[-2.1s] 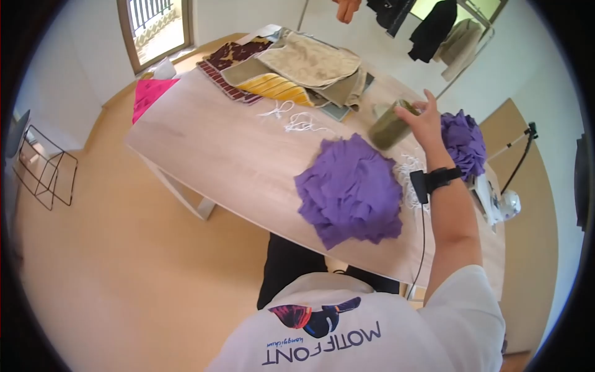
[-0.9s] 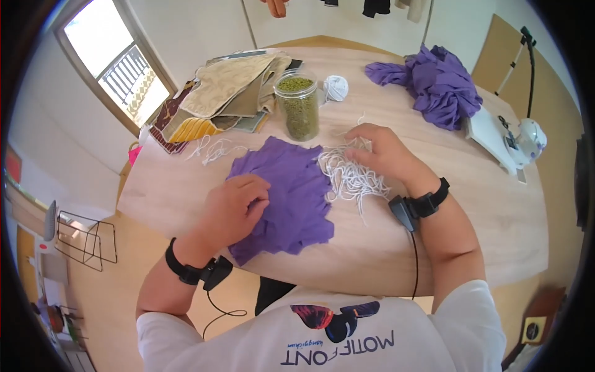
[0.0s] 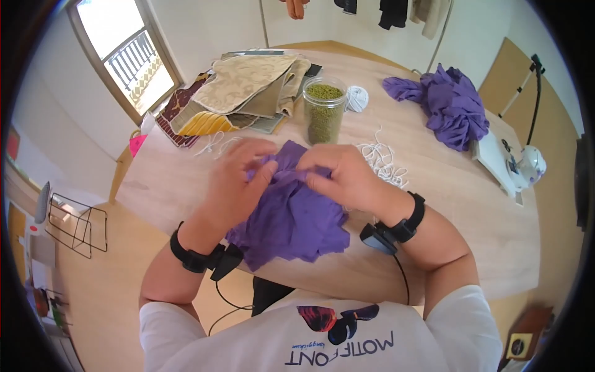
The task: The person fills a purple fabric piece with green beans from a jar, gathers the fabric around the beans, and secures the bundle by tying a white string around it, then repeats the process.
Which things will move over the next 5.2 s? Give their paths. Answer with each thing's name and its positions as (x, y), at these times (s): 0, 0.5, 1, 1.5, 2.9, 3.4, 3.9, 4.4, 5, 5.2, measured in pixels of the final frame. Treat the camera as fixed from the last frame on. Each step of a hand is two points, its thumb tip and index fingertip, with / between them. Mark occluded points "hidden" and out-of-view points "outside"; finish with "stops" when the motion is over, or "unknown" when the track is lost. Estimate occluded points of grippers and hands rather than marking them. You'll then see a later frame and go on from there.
purple fabric piece: (288, 183) (287, 157) (309, 158) (322, 186) (323, 158) (324, 155) (326, 173) (325, 183) (357, 197) (354, 206)
pinch of green beans: hidden hidden hidden hidden hidden (321, 86) (307, 131) (312, 177) (367, 199) hidden
left hand: (270, 171)/(277, 161) (286, 145)/(302, 133) (280, 120)/(313, 112) (285, 138)/(320, 132) (280, 130)/(308, 121) (273, 131)/(306, 116) (275, 140)/(309, 125) (288, 157)/(321, 146) (343, 168)/(380, 172) (357, 169)/(388, 177)
right hand: (306, 180)/(305, 170) (295, 154)/(294, 139) (319, 167)/(322, 157) (313, 156)/(293, 132) (324, 96)/(314, 94) (317, 90)/(312, 88) (306, 146)/(298, 144) (331, 156)/(328, 151) (375, 218)/(365, 180) (380, 207)/(374, 186)

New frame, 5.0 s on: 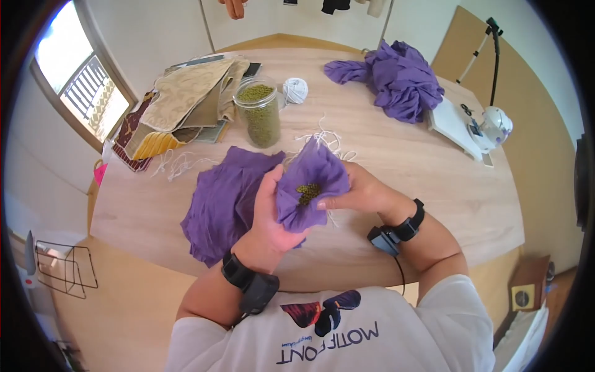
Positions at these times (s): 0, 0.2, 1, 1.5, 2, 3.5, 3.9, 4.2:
purple fabric piece: (311, 188) (317, 195) (329, 185) (326, 164) (325, 178) (317, 199) (311, 186) (300, 174)
pinch of green beans: (308, 193) hidden hidden hidden hidden (322, 192) (313, 183) (302, 177)
left hand: (277, 167)/(316, 163) (293, 165)/(328, 166) (337, 221)/(333, 175) (320, 160)/(333, 164) (335, 196)/(340, 172) (333, 177)/(349, 171) (331, 178)/(336, 163) (332, 176)/(328, 151)
right hand: (319, 211)/(304, 174) (324, 198)/(315, 178) (341, 170)/(325, 160) (343, 163)/(327, 153) (331, 185)/(324, 159) (315, 174)/(315, 169) (305, 152)/(297, 134) (330, 200)/(318, 165)

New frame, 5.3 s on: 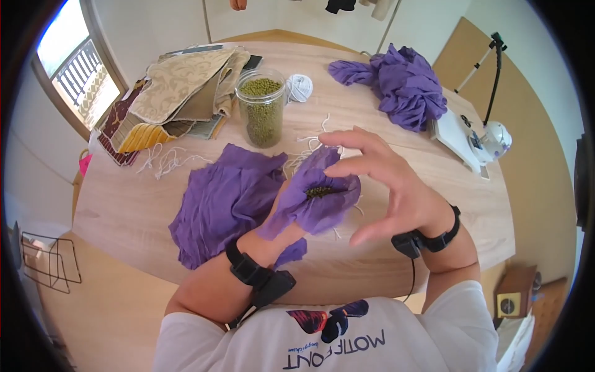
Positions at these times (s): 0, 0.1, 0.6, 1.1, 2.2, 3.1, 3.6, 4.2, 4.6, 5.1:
purple fabric piece: (316, 193) (310, 193) (312, 187) (315, 197) (290, 174) (288, 172) (281, 168) (284, 175) (290, 183) (293, 178)
pinch of green beans: (319, 192) (311, 192) (314, 189) hidden (294, 177) (292, 176) (285, 170) hidden hidden hidden
pinch of green beans: hidden hidden hidden hidden hidden hidden (255, 84) (286, 149) (289, 165) (300, 178)
left hand: (329, 173)/(343, 156) (320, 168)/(339, 152) (325, 180)/(331, 156) (343, 207)/(338, 170) (314, 173)/(307, 154) (309, 169)/(304, 159) (301, 166)/(293, 158) (305, 163)/(304, 155) (312, 173)/(302, 158) (319, 174)/(311, 155)
right hand: (347, 220)/(337, 190) (344, 228)/(333, 196) (343, 190)/(343, 145) (335, 196)/(326, 152) (310, 153)/(308, 146) (266, 90)/(257, 87) (261, 90)/(254, 89) (289, 159)/(276, 157) (295, 175)/(283, 172) (306, 162)/(295, 160)

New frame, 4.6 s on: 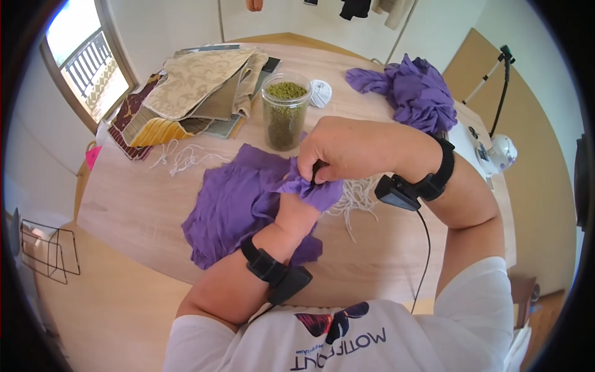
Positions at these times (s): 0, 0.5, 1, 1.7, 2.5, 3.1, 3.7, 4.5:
purple fabric piece: (312, 187) (319, 182) (333, 183) (321, 168) (368, 199) (359, 244) (308, 278) (341, 218)
pinch of green beans: (317, 169) (323, 182) hidden hidden hidden hidden hidden hidden
left hand: (335, 178)/(324, 163) (341, 180)/(335, 161) (353, 193)/(346, 174) (342, 171)/(337, 161) (388, 161)/(382, 179) (340, 250)/(360, 215) (322, 309)/(328, 293) (336, 227)/(319, 227)
right hand: (322, 179)/(311, 176) (337, 167)/(326, 165) (346, 185)/(346, 172) (344, 207)/(335, 187) (359, 206)/(348, 234) (342, 238)/(343, 252) (338, 308)/(345, 306) (383, 207)/(382, 194)

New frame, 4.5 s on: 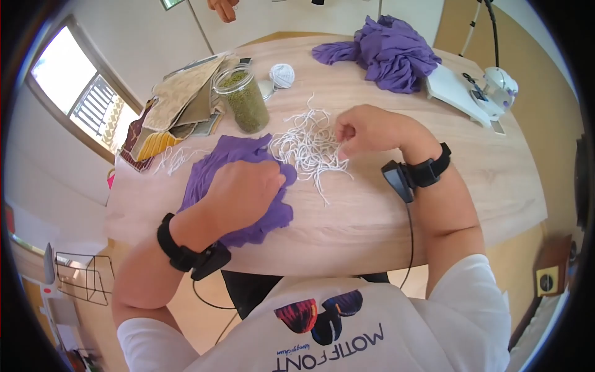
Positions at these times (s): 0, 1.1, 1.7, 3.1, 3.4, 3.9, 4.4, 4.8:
purple fabric piece: (286, 174) (317, 165) (288, 140) (305, 180) (299, 141) (292, 136) (324, 164) (332, 175)
white string piece: hidden hidden hidden (330, 155) (335, 164) (307, 153) (320, 173) (324, 180)
left hand: (281, 183)/(267, 186) (311, 172)/(315, 187) (287, 142)/(288, 159) (311, 162)/(318, 168) (297, 147)/(309, 152) (290, 140)/(299, 154) (317, 164)/(323, 181) (325, 177)/(331, 193)
right hand: (342, 159)/(341, 147) (317, 178)/(307, 167) (347, 166)/(344, 151) (309, 158)/(297, 155) (313, 161)/(295, 154) (321, 153)/(294, 137) (323, 162)/(300, 151) (324, 161)/(312, 157)

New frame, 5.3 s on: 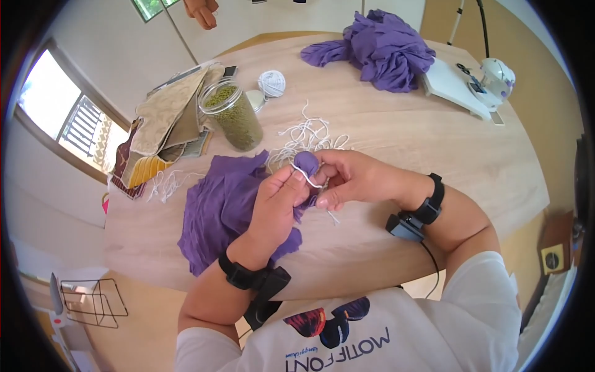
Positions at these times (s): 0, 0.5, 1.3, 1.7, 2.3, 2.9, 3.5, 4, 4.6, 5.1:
purple fabric piece: (306, 166) (313, 174) (332, 198) (330, 200) (314, 198) (309, 195) (321, 206) (321, 206) (312, 195) (310, 191)
white string piece: (307, 178) (313, 186) (322, 187) (322, 183) (319, 179) (318, 175) (326, 191) (322, 186) (315, 180) (314, 172)
left hand: (300, 172)/(315, 178) (308, 180)/(324, 186) (321, 200)/(333, 209) (320, 194)/(330, 208) (313, 187)/(314, 186) (305, 180)/(307, 179) (323, 193)/(319, 195) (320, 195)/(318, 196) (309, 183)/(307, 184) (303, 180)/(304, 179)
right hand: (319, 200)/(303, 178) (328, 184)/(326, 181) (334, 185)/(338, 182) (335, 186)/(339, 180) (335, 180)/(339, 177) (334, 179)/(330, 172) (330, 180)/(333, 178) (334, 175)/(335, 172) (331, 189)/(331, 187) (332, 170)/(335, 173)

